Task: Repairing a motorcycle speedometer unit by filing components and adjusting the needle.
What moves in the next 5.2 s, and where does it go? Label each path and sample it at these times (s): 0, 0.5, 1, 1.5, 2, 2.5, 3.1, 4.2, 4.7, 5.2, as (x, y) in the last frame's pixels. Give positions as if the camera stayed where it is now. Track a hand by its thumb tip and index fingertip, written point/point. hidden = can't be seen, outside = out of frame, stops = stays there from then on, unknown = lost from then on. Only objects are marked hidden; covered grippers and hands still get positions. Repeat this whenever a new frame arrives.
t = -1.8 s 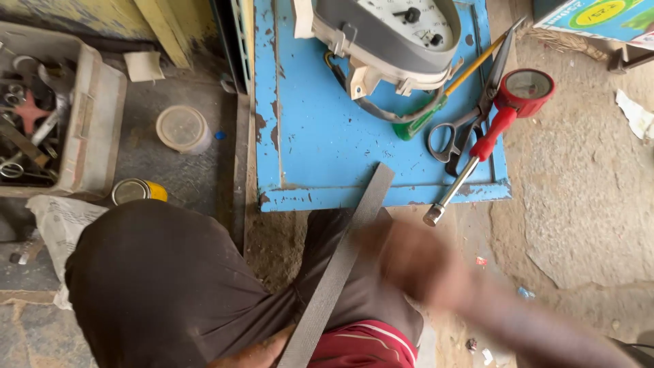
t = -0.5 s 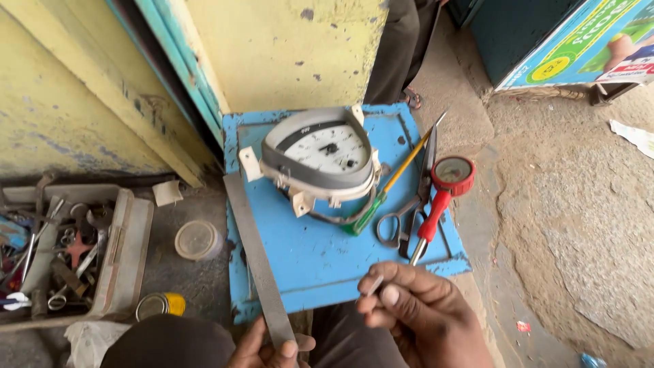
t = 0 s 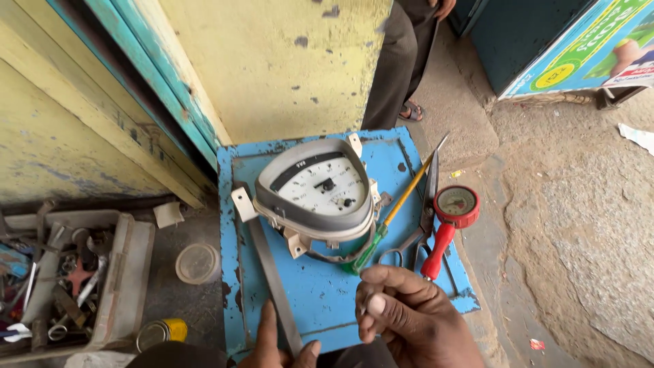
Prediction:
flat metal file: (274, 286) (287, 315) stops
grey speedometer unit with white dial: (317, 192) (317, 192) (317, 192) (313, 176) (322, 175) (325, 174) (315, 190) (318, 186) stops
small white speedometer needle: (368, 298) (364, 177) (336, 172) (319, 176) (340, 205) (354, 219) (309, 198) (313, 197) stops
left hand: (303, 339)/(264, 300) (301, 243)/(291, 218) (325, 183)/(325, 159) (314, 186)/(314, 171) (320, 223)/(324, 191) (342, 234)/(342, 201) (306, 204)/(300, 199) (312, 205)/(309, 198) stops
right hand: (380, 302)/(369, 286) (377, 174)/(368, 174) (354, 171)/(346, 169) (360, 221)/(353, 180) (362, 232)/(361, 192) (365, 226)/(365, 217) (352, 240)/(349, 213) stops

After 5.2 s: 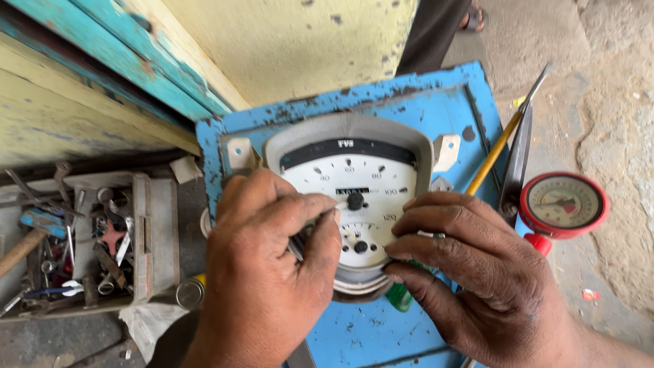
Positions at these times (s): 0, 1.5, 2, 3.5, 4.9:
flat metal file: (302, 354) (302, 354) (302, 354) (302, 354) outside
grey speedometer unit with white dial: (349, 202) (350, 198) (349, 200) (354, 204) (322, 286)
small white speedometer needle: (341, 204) (340, 203) (339, 205) (344, 206) outside
left hand: (335, 219)/(328, 204) (334, 214)/(329, 199) (333, 215)/(329, 201) (333, 219)/(331, 206) outside
right hand: (392, 282)/(396, 248) (383, 281)/(390, 241) (382, 284)/(389, 244) (387, 278)/(394, 245) outside

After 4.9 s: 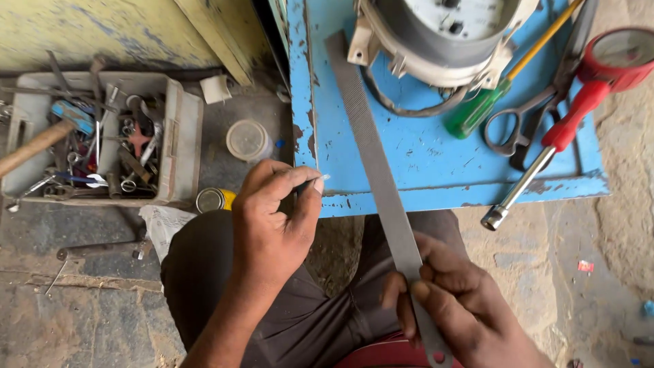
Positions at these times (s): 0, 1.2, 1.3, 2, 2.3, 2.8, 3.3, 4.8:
flat metal file: (386, 199) (338, 199) (341, 206) (350, 206) (346, 210) (332, 186) (339, 204) (331, 194)
small white speedometer needle: (324, 178) (306, 177) (305, 177) (303, 174) (301, 176) stops
left hand: (317, 183)/(316, 173) (300, 182)/(298, 169) stops
right hand: (422, 279)/(393, 234) (389, 285)/(380, 231) (393, 292)/(384, 235) (402, 291)/(401, 234) (402, 290)/(398, 234) (392, 275)/(387, 215) (398, 290)/(390, 229) (392, 278)/(385, 225)

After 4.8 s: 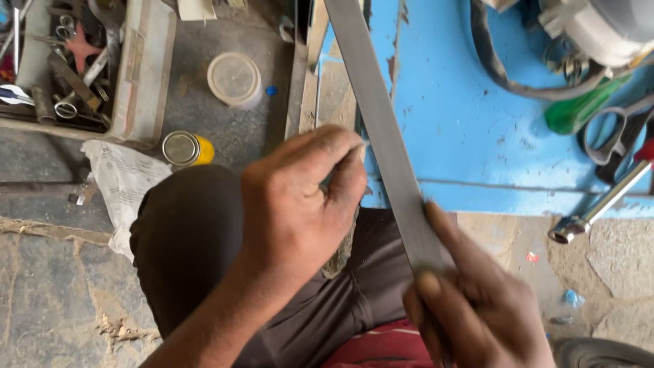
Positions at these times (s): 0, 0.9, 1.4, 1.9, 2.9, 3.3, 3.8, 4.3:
flat metal file: (396, 174) (396, 153) (425, 152) (398, 172) (466, 124) (483, 114) stops
grey speedometer unit with white dial: (603, 33) (603, 33) (603, 33) (603, 33) (603, 33) (603, 33) (603, 33) outside
small white speedometer needle: (365, 143) (371, 146) (370, 154) (365, 144) outside outside outside outside
left hand: (360, 147)/(361, 135) (367, 154)/(367, 142) (356, 157)/(361, 146) (355, 153)/(361, 137) outside outside outside outside
right hand: (434, 284)/(431, 217) (432, 273)/(436, 199) (446, 254)/(447, 180) (427, 268)/(426, 200) (509, 249)/(501, 195) outside outside outside

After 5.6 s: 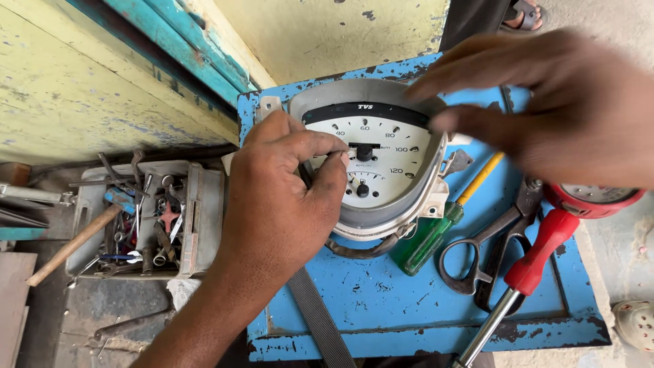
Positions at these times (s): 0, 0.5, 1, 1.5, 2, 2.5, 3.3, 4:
small white speedometer needle: (349, 151) (342, 159) (346, 163) (342, 162) (340, 162) (344, 164) (346, 172) (345, 178)
left hand: (339, 163)/(337, 153) (333, 166)/(330, 157) (336, 169)/(329, 157) (335, 169)/(331, 158) (318, 160)/(320, 144) (327, 166)/(327, 162) (334, 179)/(327, 176) (332, 189)/(327, 184)
right hand: (439, 130)/(418, 89) (369, 161)/(351, 152) (367, 171)/(349, 161) (348, 168)/(350, 161) (355, 164)/(360, 157) (363, 165)/(361, 165) (378, 183)/(352, 166) (375, 185)/(347, 172)

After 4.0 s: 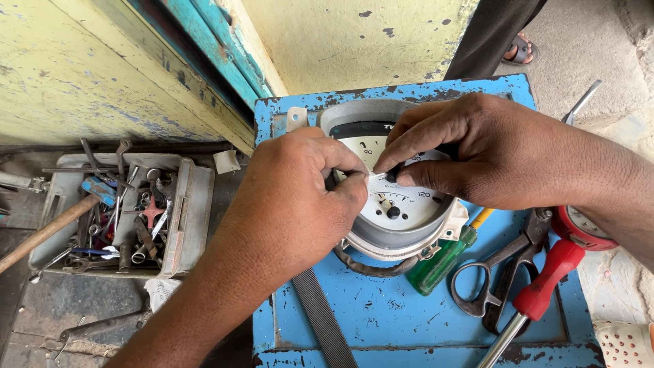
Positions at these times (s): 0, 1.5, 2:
right hand: (403, 185)/(376, 170) (389, 180)/(379, 176) (399, 177)/(379, 176)

